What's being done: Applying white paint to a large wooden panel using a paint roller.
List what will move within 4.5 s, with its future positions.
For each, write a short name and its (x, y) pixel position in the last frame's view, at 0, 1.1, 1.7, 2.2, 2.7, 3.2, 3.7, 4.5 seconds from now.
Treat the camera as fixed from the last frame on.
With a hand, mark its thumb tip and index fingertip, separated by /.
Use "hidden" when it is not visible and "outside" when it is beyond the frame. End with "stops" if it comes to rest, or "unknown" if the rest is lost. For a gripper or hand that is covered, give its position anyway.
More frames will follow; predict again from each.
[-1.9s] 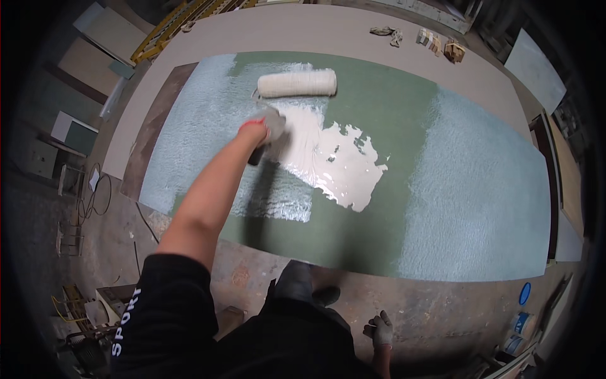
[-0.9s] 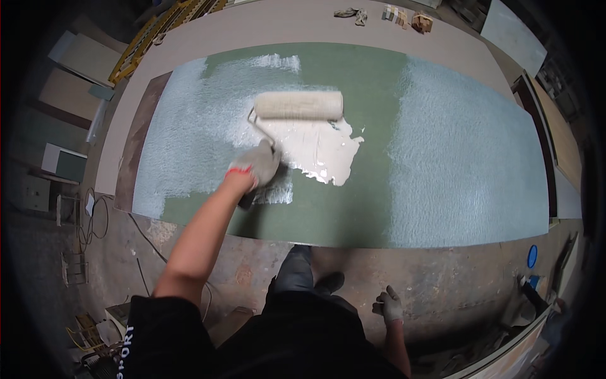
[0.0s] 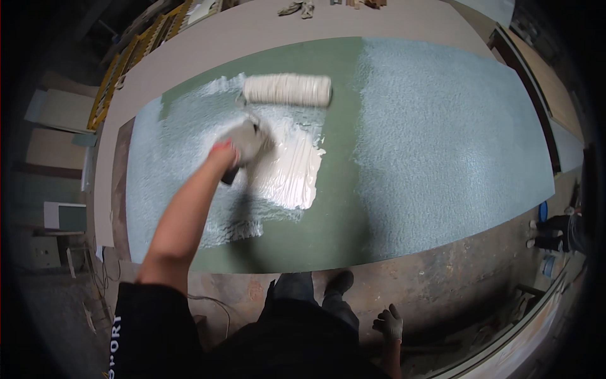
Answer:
paint roller: (287, 90) (309, 124) (325, 118) (312, 182) (324, 84) (352, 163) (321, 194) (172, 113)
left hand: (265, 130)/(253, 132) (281, 174)/(259, 172) (304, 174)/(285, 171) (290, 245)/(271, 243) (322, 131)/(309, 134) (374, 222)/(367, 225) (405, 200)/(417, 207) (204, 280)/(204, 280)
right hand: (385, 313)/(392, 306) (402, 320)/(404, 315) (413, 321)/(415, 313) (415, 309)/(418, 299) (383, 250)/(377, 240) (382, 272)/(367, 238) (425, 238)/(410, 196) (220, 121)/(212, 108)

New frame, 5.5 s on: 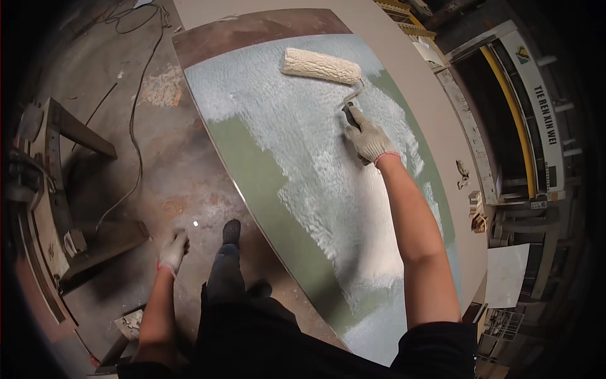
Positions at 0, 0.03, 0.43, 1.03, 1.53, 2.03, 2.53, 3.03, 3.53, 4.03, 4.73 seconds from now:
paint roller: (322, 66) (323, 69) (355, 245) (257, 95) (330, 239) (275, 161) (288, 183) (363, 303) (398, 160) (370, 281) (391, 113)
left hand: (183, 233)/(185, 235) (187, 230)/(189, 232) (187, 286)/(188, 289) (173, 298)/(175, 300) (190, 313)/(192, 313) (197, 335)/(197, 336) (187, 310)/(187, 309) (204, 312)/(203, 313) (180, 281)/(180, 282) (196, 305)/(196, 309) (169, 300)/(169, 300)
right hand: (355, 133)/(356, 113) (355, 137)/(356, 117) (396, 306)/(396, 288) (323, 161)/(321, 136) (385, 296)/(384, 277) (349, 224)/(343, 198) (356, 246)/(352, 221) (376, 360)/(384, 344) (400, 222)/(405, 203) (377, 341)/(385, 322) (385, 166)/(392, 149)

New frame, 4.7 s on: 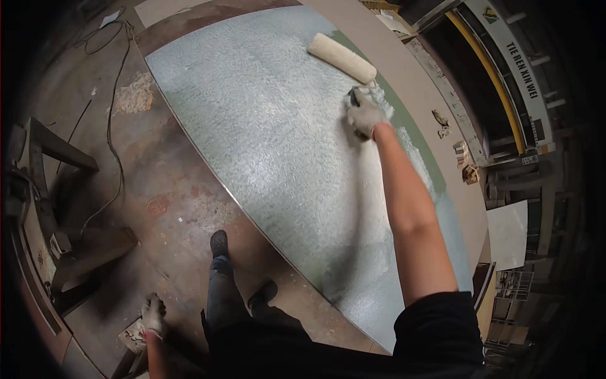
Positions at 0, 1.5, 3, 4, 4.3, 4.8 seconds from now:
paint roller: (343, 59) (328, 216) (353, 264) (178, 73) (300, 212) (276, 202)
left hand: (157, 296)/(157, 296) (192, 314)/(194, 316) (203, 326)/(204, 327) (180, 328)/(182, 327) (206, 335)/(208, 336) (213, 345)/(214, 345)
right hand: (348, 110)/(354, 95) (392, 277)/(387, 253) (405, 304)/(401, 290) (246, 115)/(238, 91) (377, 268)/(370, 245) (354, 256)/(346, 232)

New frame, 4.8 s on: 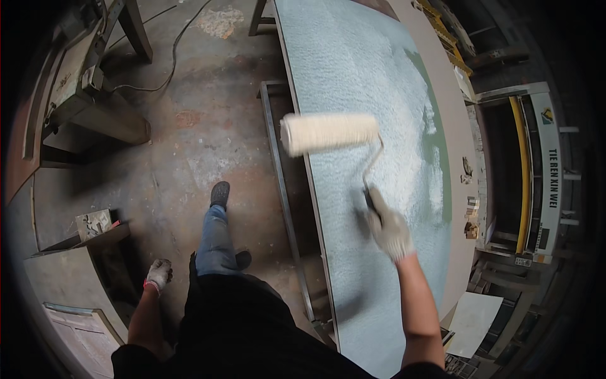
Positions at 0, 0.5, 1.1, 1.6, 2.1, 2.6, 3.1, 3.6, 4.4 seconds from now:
paint roller: (331, 133) outside (347, 208) (343, 162) outside (321, 68) (356, 312) (391, 214) (417, 100)
left hand: (169, 262)/(169, 264) (150, 271)/(148, 273) (171, 257)/(171, 258) (166, 260)/(166, 262) (148, 244)/(147, 245) (149, 229)/(150, 231) (165, 266)/(163, 267) (178, 230)/(177, 231) (184, 134)/(182, 137)
right hand: (372, 214)/(374, 188) (322, 36)/(322, 25) (378, 285)/(384, 264) (372, 245)/(380, 221) (324, 28)/(326, 16) (358, 142)/(361, 120) (367, 360)/(372, 350) (386, 284)/(397, 266) (398, 149)/(408, 142)

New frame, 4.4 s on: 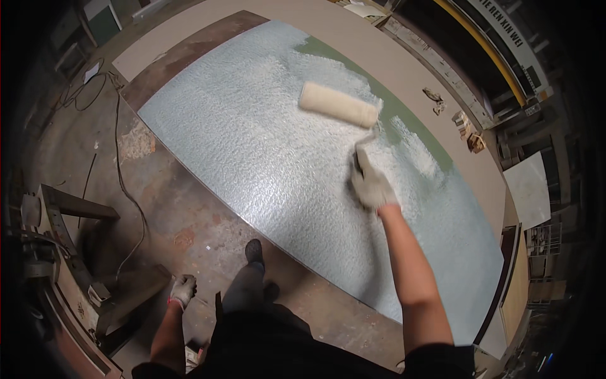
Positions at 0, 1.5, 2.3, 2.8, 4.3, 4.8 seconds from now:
paint roller: (339, 105) (273, 98) (270, 61) (248, 142) (210, 156) (249, 68)
left hand: (192, 277)/(193, 279) (121, 85)/(127, 89) (108, 117)/(104, 129) (125, 250)/(127, 252) (112, 169)/(115, 170) (136, 87)/(138, 77)
right hand: (356, 172)/(361, 151) (278, 171)/(295, 150) (266, 123)/(278, 94) (302, 184)/(275, 153) (236, 231)/(239, 199) (221, 117)/(245, 104)

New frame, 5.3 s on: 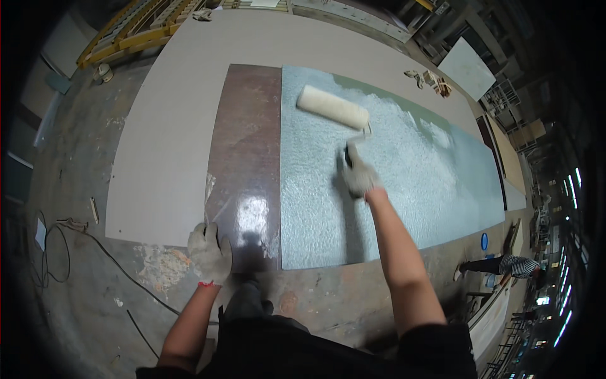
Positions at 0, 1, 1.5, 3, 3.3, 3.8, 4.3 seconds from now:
paint roller: (333, 108) (303, 79) (315, 259) (436, 119) (435, 130) (405, 185) (450, 125)
left hand: (221, 239)/(213, 224) (221, 254)/(218, 238) (228, 269)/(226, 258) (424, 117)/(414, 115) (421, 135)/(407, 129) (396, 204)/(378, 203) (441, 130)/(433, 127)
right hand: (344, 167)/(349, 146) (322, 132)/(323, 113) (338, 341)/(351, 314) (375, 331)/(375, 330) (387, 320)/(385, 320) (386, 310)/(384, 309) (422, 299)/(418, 299)

